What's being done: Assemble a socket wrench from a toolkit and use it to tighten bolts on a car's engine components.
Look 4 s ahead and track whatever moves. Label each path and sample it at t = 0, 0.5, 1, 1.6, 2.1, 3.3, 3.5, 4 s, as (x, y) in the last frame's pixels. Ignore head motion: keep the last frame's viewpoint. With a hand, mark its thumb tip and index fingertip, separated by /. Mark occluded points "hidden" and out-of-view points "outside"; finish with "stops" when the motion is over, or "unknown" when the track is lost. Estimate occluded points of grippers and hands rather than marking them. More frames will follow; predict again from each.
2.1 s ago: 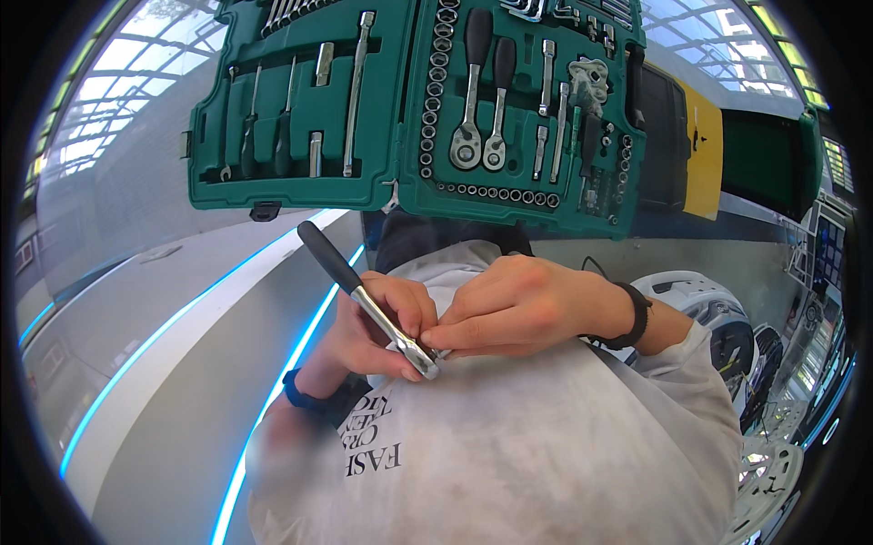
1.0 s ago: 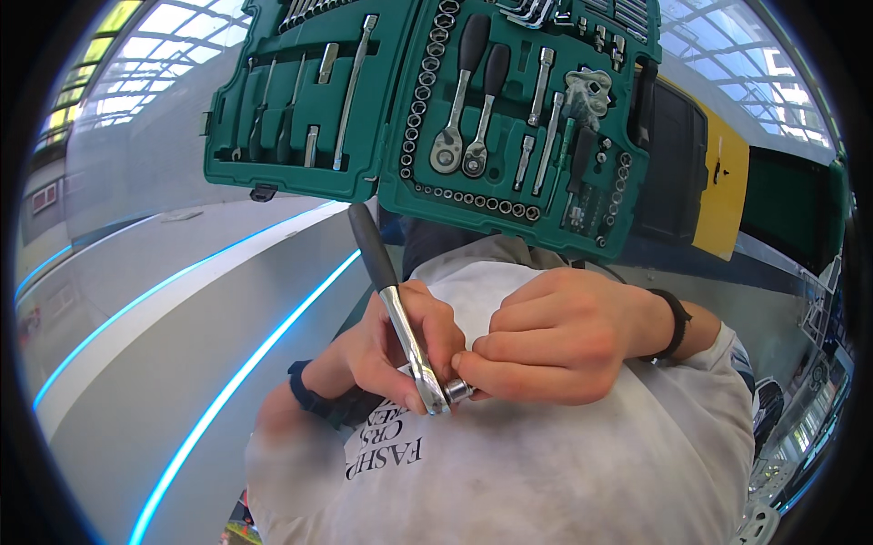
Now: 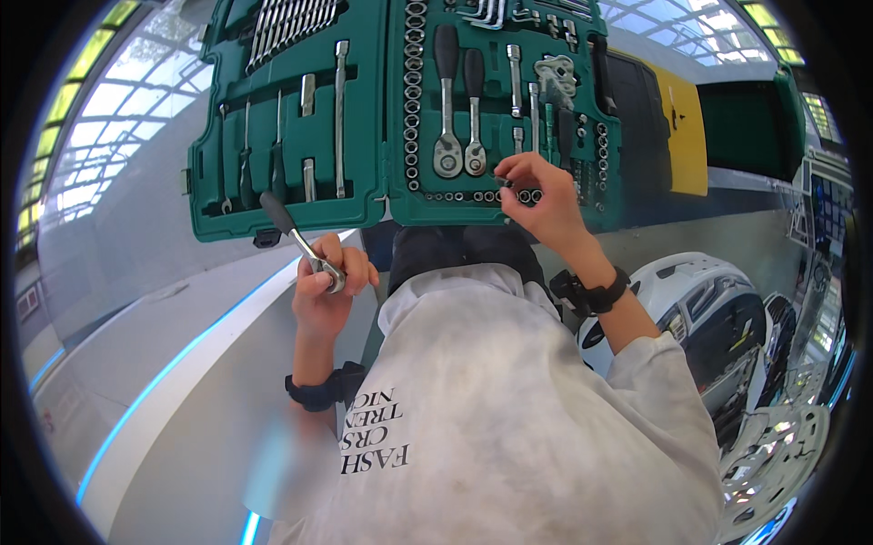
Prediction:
ratchet wrench with black handle: (303, 245) (635, 260) (687, 280) (680, 210) (694, 224) (694, 224) (702, 235) hidden
chrome bit socket: (506, 183) (627, 319) (662, 371) (703, 387) (699, 388) (700, 384) (702, 385) hidden
left hand: (329, 273)/(331, 275) (622, 310)/(604, 296) (675, 296)/(673, 293) (682, 204)/(678, 204) (695, 230)/(689, 228) (696, 227)/(692, 226) (701, 239)/(699, 238) (727, 334)/(724, 324)
right hand: (507, 195)/(511, 185) (620, 340)/(619, 338) (662, 371)/(662, 371) (702, 384)/(700, 386) (701, 385)/(699, 387) (701, 382)/(699, 384) (701, 383)/(699, 386) (728, 332)/(725, 333)

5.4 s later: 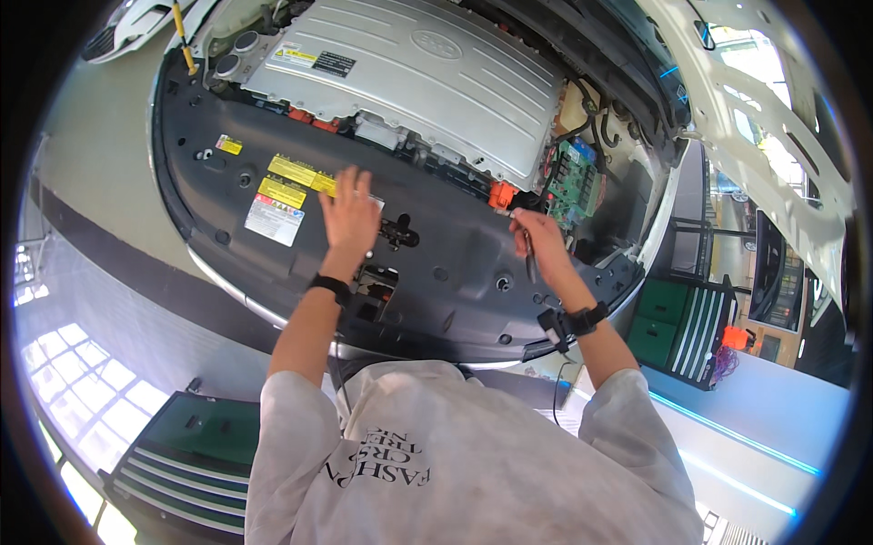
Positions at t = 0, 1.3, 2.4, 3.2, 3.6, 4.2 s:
ratchet wrench with black handle: (528, 247) (512, 193) (512, 168) (519, 166) (511, 170) (509, 187)
chrome bit socket: (503, 213) (486, 164) stops
left hand: (378, 207)/(369, 179) (364, 201)/(353, 174) stops
right hand: (517, 214)/(512, 234) (494, 159)/(496, 174) (499, 174)/(505, 168) (518, 166)/(507, 163) (493, 168)/(500, 170) (498, 157)/(500, 165)

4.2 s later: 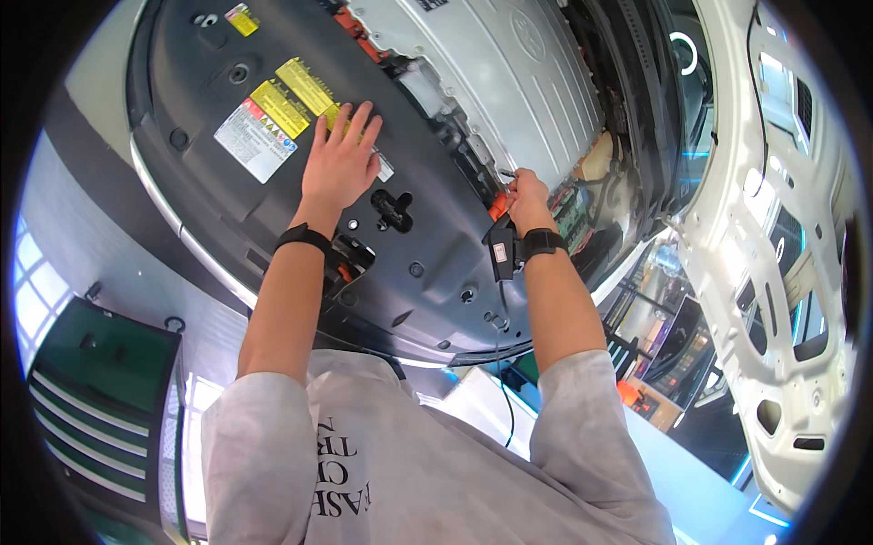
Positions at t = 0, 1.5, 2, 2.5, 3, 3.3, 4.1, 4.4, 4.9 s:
ratchet wrench with black handle: (516, 204) (511, 199) (530, 179) hidden hidden hidden hidden (533, 203) (507, 210)
chrome bit socket: (509, 174) (506, 171) (512, 176) hidden hidden hidden hidden (527, 167) (503, 171)
left hand: (373, 154)/(377, 121) (367, 153)/(368, 125) (373, 158)/(372, 131) (369, 148)/(369, 125) (240, 365)/(239, 363) (244, 350)/(243, 348) (74, 116)/(75, 107) (293, 141)/(316, 111) (278, 144)/(297, 109)
right hand: (520, 170)/(518, 179) (515, 162)/(511, 172) (515, 172)/(519, 173) (522, 147)/(525, 143) (492, 135)/(492, 137) (496, 146)/(494, 148) (522, 197)/(517, 198) (522, 188)/(519, 195) (499, 214)/(501, 217)

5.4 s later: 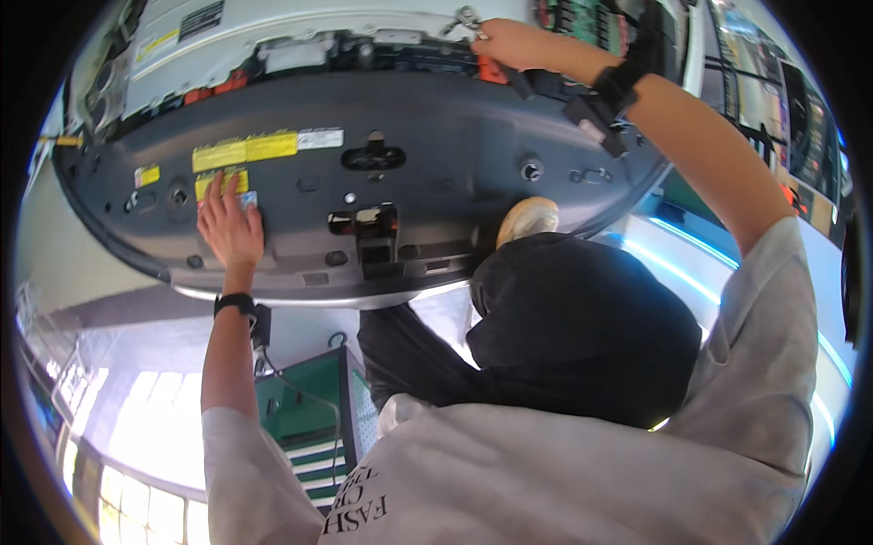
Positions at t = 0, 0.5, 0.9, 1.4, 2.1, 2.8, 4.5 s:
ratchet wrench with black handle: (494, 50) (490, 29) (478, 33) (488, 28) (489, 36) (436, 50) (388, 77)
chrome bit socket: (453, 25) (440, 36) (444, 34) (450, 31) (449, 34) (410, 32) hidden
left hand: (250, 206)/(235, 176) (247, 219)/(228, 190) (250, 190)/(223, 183) (250, 198)/(222, 190) (248, 201)/(223, 189) (418, 37)/(410, 30) (397, 45)/(397, 33)
right hand: (476, 48)/(495, 66) (484, 30)/(476, 25) (445, 41)/(459, 34) (470, 32)/(476, 20) (477, 43)/(487, 42) (464, 66)/(457, 22) (409, 121)/(424, 130)

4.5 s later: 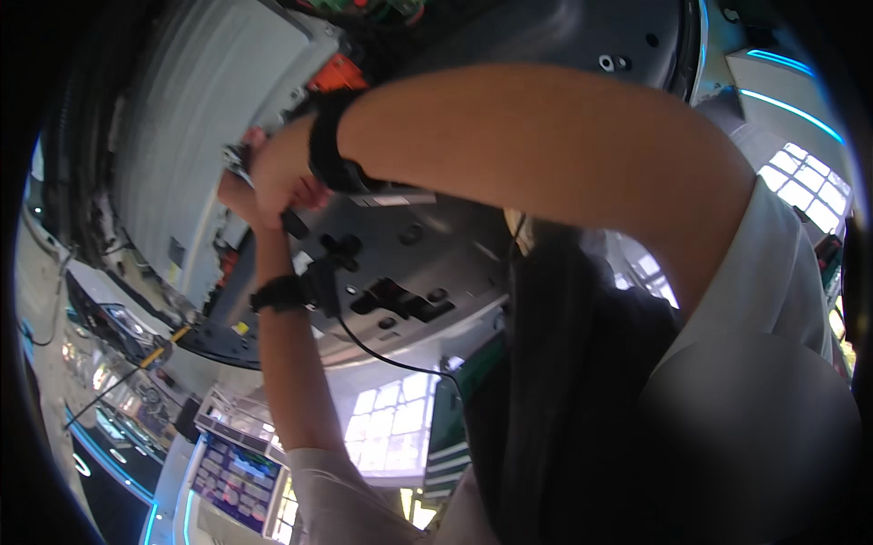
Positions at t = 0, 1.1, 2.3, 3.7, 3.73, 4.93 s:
ratchet wrench with black handle: (263, 193) (244, 135) hidden (187, 118) (188, 119) hidden
left hand: (255, 142)/(246, 133) (224, 156)/(215, 142) (226, 157)/(227, 150) stops
right hand: (296, 228)/(324, 205) (264, 129)/(239, 126) (210, 153)/(199, 136) (202, 154)/(196, 141) (208, 157)/(205, 144) (208, 147)/(194, 139)

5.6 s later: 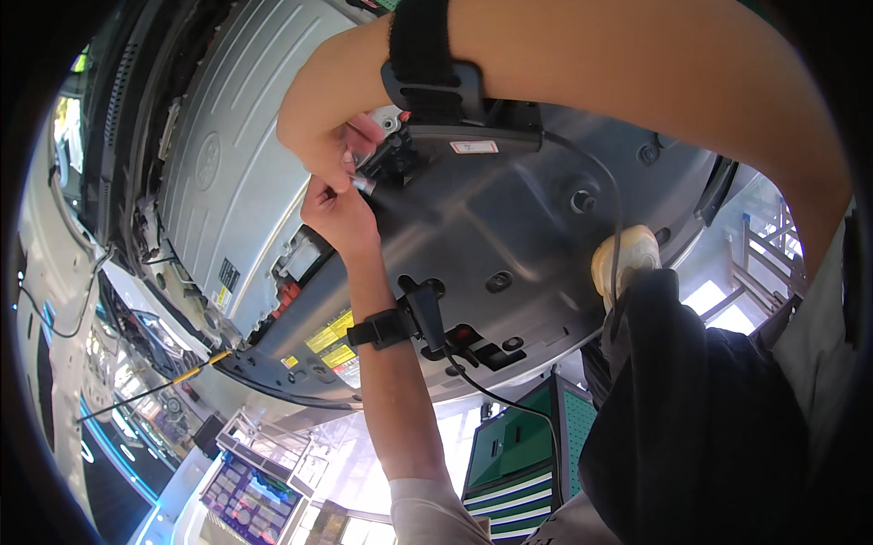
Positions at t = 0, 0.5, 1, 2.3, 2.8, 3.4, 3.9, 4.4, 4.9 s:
ratchet wrench with black handle: (355, 136) (349, 113) (344, 91) (284, 127) (562, 253) (583, 283) (606, 251) (555, 290) (489, 435)
chrome bit socket: hidden hidden (348, 142) (329, 162) (573, 283) (567, 313) (594, 276) (544, 297) (506, 432)
left hand: (345, 159)/(343, 151) (352, 149)/(353, 144) (361, 139)/(353, 131) (344, 357)/(318, 349) (345, 358)/(320, 349) (343, 359)/(319, 350) (345, 355)/(321, 351) (593, 421)/(595, 417) (610, 410)/(612, 404)
right hand: (367, 163)/(362, 140) (348, 138)/(328, 127) (347, 126)/(375, 92) (278, 144)/(314, 102) (486, 180)/(462, 152) (604, 296)/(583, 286) (626, 253)/(616, 248) (560, 273)/(555, 276) (502, 416)/(499, 414)

